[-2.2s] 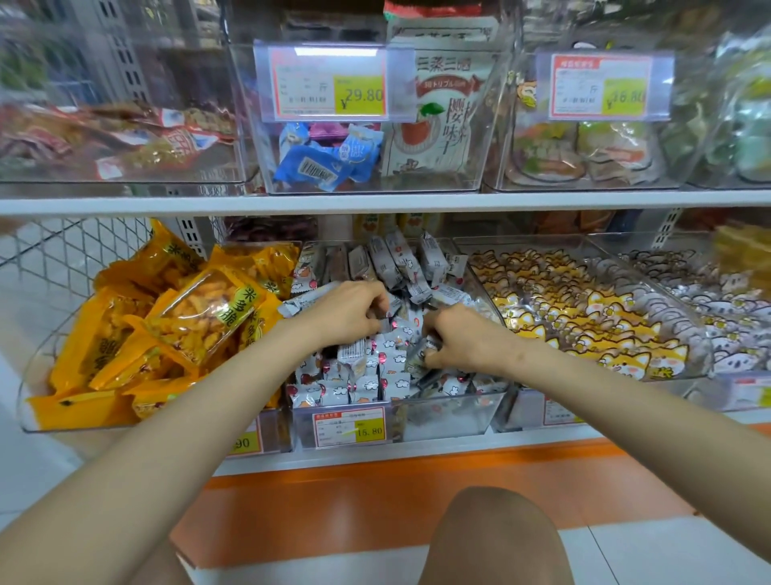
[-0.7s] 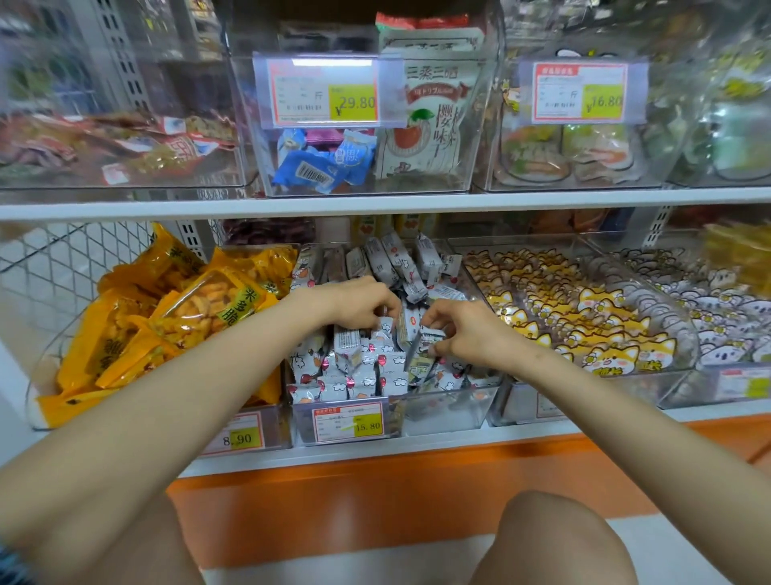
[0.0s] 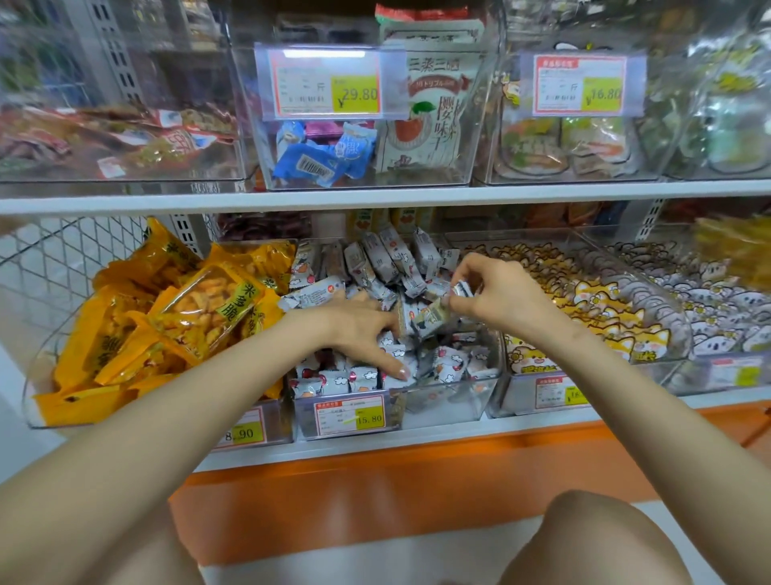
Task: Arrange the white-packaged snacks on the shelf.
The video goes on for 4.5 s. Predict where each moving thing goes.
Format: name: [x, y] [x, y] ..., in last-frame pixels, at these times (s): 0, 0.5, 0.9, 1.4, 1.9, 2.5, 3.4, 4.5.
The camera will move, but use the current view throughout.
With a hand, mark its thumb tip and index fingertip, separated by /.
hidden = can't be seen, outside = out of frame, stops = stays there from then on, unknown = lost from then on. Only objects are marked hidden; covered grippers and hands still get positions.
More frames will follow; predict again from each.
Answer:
white snack packet: [434, 314] [447, 299] [417, 341] [416, 371] [417, 380] [414, 382] [420, 402] [394, 397]
left hand: [407, 371]/[395, 333] [411, 358]/[388, 296] [426, 328]/[425, 293] [420, 357]/[404, 336] [421, 369]/[417, 346] [417, 369]/[417, 340] [417, 375]/[409, 365] [423, 348]/[416, 339]
right hand: [441, 299]/[455, 286] [453, 331]/[449, 306] [426, 370]/[424, 338] [452, 372]/[438, 366] [456, 374]/[450, 361] [450, 357]/[448, 360] [445, 360]/[437, 360] [439, 378]/[429, 356]

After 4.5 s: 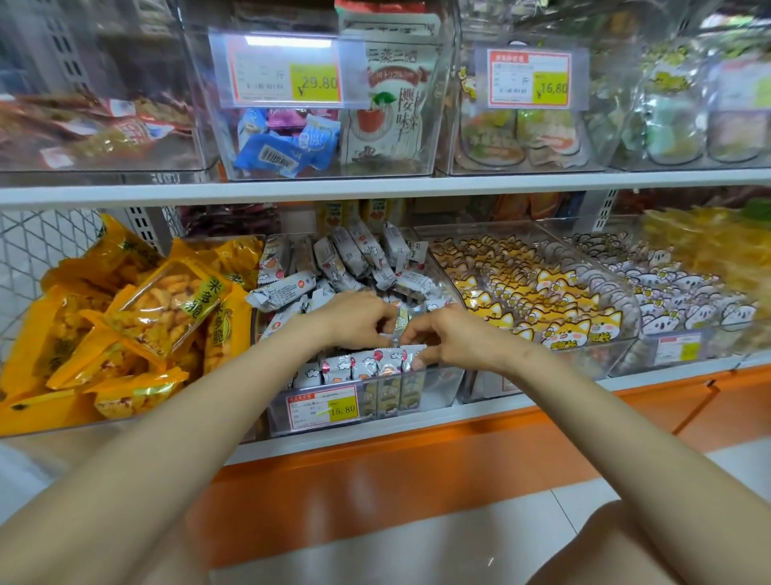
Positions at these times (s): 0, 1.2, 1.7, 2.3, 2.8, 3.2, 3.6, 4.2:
white snack packet: [413, 376] [392, 384] stops
white snack packet: [418, 286] [418, 286] [412, 284] [423, 275] [424, 269] [391, 275] [361, 285] [362, 302]
left hand: [394, 338]/[387, 330] [366, 326]/[365, 315] [370, 333]/[375, 316] [369, 334]/[375, 317] [368, 334]/[374, 317] [373, 282]/[351, 258] [369, 288]/[355, 259] [369, 311]/[360, 295]
right hand: [410, 367]/[400, 346] [374, 328]/[373, 324] [402, 278]/[409, 269] [427, 259]/[426, 255] [431, 264]/[436, 240] [425, 296]/[430, 263] [433, 276]/[416, 260] [396, 325]/[370, 295]

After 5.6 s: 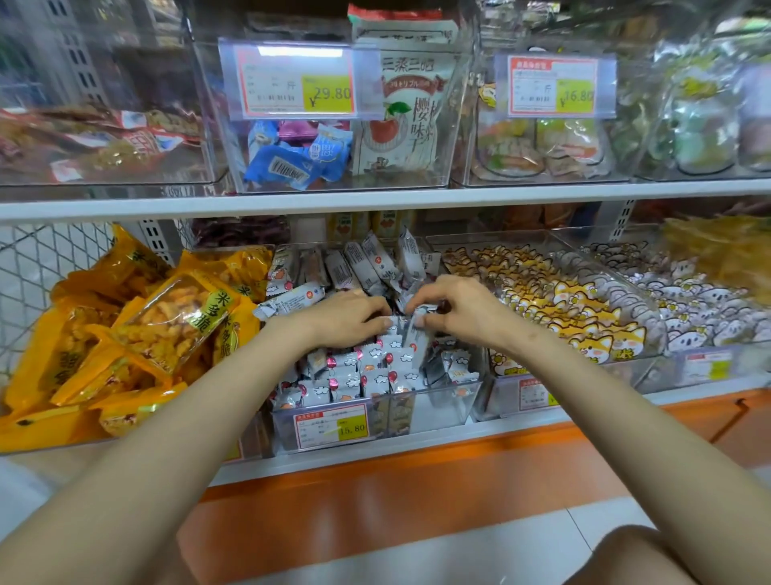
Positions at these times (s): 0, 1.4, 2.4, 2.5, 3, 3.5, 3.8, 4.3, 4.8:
white snack packet: [404, 403] [426, 397] [441, 326] [450, 306] [450, 273] [435, 326] [426, 373] [426, 397] [426, 398]
left hand: [393, 319]/[389, 314] [421, 363]/[407, 307] [407, 366]/[402, 308] [407, 366]/[402, 308] [407, 367]/[402, 308] [409, 361]/[410, 310] [412, 333]/[412, 334] [424, 377]/[416, 369] [425, 375]/[418, 366]
right hand: [414, 319]/[404, 308] [431, 377]/[420, 366] [457, 285]/[460, 292] [482, 267]/[476, 268] [463, 274]/[498, 278] [434, 349]/[426, 310] [424, 378]/[420, 342] [453, 350]/[446, 340] [450, 370]/[452, 366]

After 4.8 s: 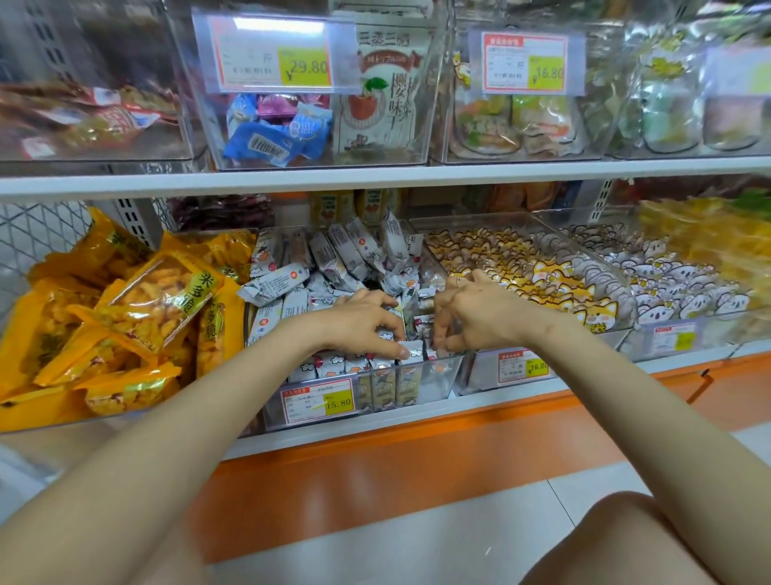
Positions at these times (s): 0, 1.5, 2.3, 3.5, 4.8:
left hand: [408, 351]/[402, 343] [397, 331]/[398, 332] [405, 333]/[399, 324] [406, 325]/[399, 326] [389, 309]/[396, 296]
right hand: [432, 346]/[434, 342] [427, 306]/[425, 303] [438, 315]/[406, 305] [411, 322]/[410, 318] [422, 277]/[418, 285]

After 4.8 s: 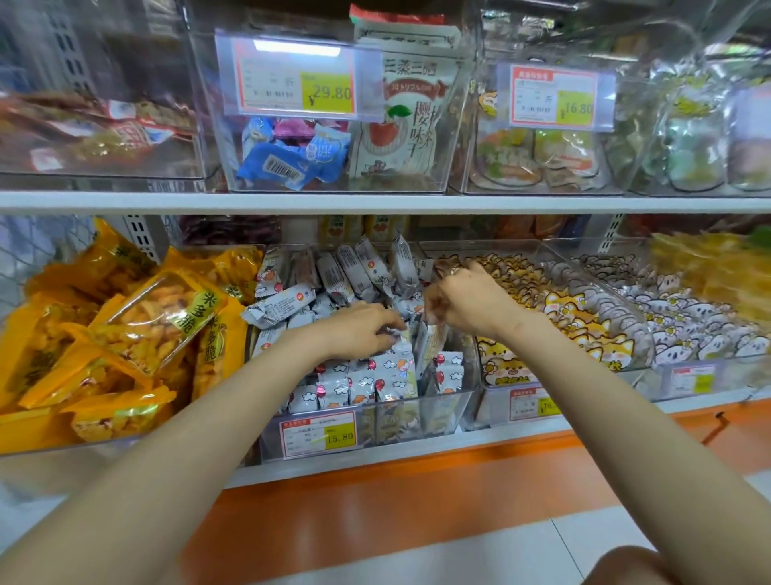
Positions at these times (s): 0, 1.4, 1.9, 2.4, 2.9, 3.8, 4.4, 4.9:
white snack packet: [428, 343] [429, 331] [441, 335] [439, 348] [441, 350] hidden hidden hidden
white snack packet: [279, 306] [279, 306] [279, 306] [279, 306] [279, 306] [286, 301] [360, 275] [381, 287]
left hand: [396, 336]/[403, 322] [400, 344]/[411, 353] [391, 345]/[410, 357] [401, 343]/[416, 344] [411, 361]/[422, 358] [301, 315]/[266, 288] [372, 298]/[349, 270] [401, 289]/[373, 264]
right hand: [433, 304]/[427, 313] [436, 332]/[414, 314] [427, 337]/[435, 313] [442, 335]/[426, 331] [441, 334]/[422, 333] [428, 355]/[407, 346] stops

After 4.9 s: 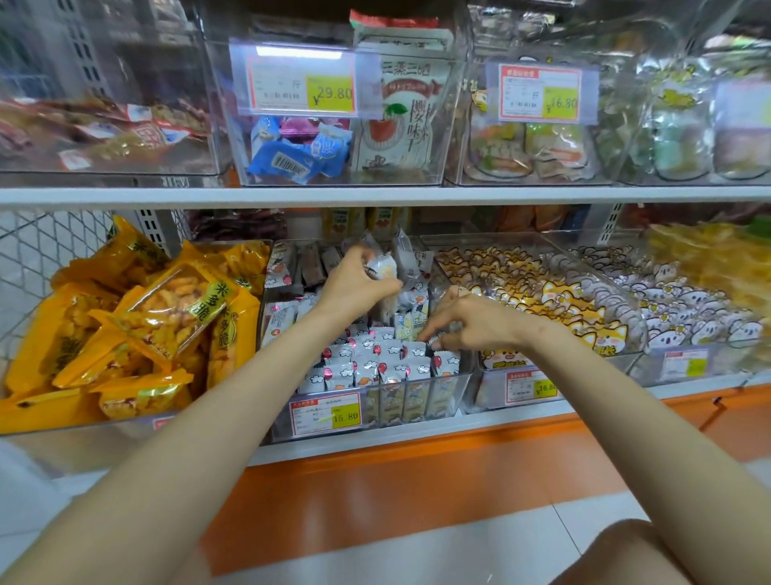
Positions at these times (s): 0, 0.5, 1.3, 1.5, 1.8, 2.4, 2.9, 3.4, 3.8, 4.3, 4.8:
white snack packet: [383, 277] [403, 300] [413, 331] [414, 331] [406, 326] [406, 326] [406, 326] hidden hidden hidden hidden
white snack packet: [313, 329] [313, 329] [313, 329] [313, 329] [313, 329] [291, 335] [295, 332] [383, 297] [507, 271] [508, 307] [480, 352]
left hand: [402, 278]/[375, 256] [401, 314]/[406, 290] [413, 333]/[407, 324] [415, 326]/[410, 317] [387, 297]/[390, 293] [334, 340]/[326, 295] [327, 354]/[338, 293] [413, 264]/[405, 290] [451, 353]/[450, 325] [446, 368]/[444, 337] [435, 367]/[432, 340]
right hand: [429, 342]/[413, 337] [427, 345]/[412, 340] [436, 328]/[427, 326] [444, 323]/[424, 317] [437, 317]/[415, 309] [435, 300]/[408, 300] [431, 286]/[410, 285] [382, 302]/[385, 268] [492, 271]/[516, 242] [486, 301]/[489, 277] [452, 341]/[446, 316]

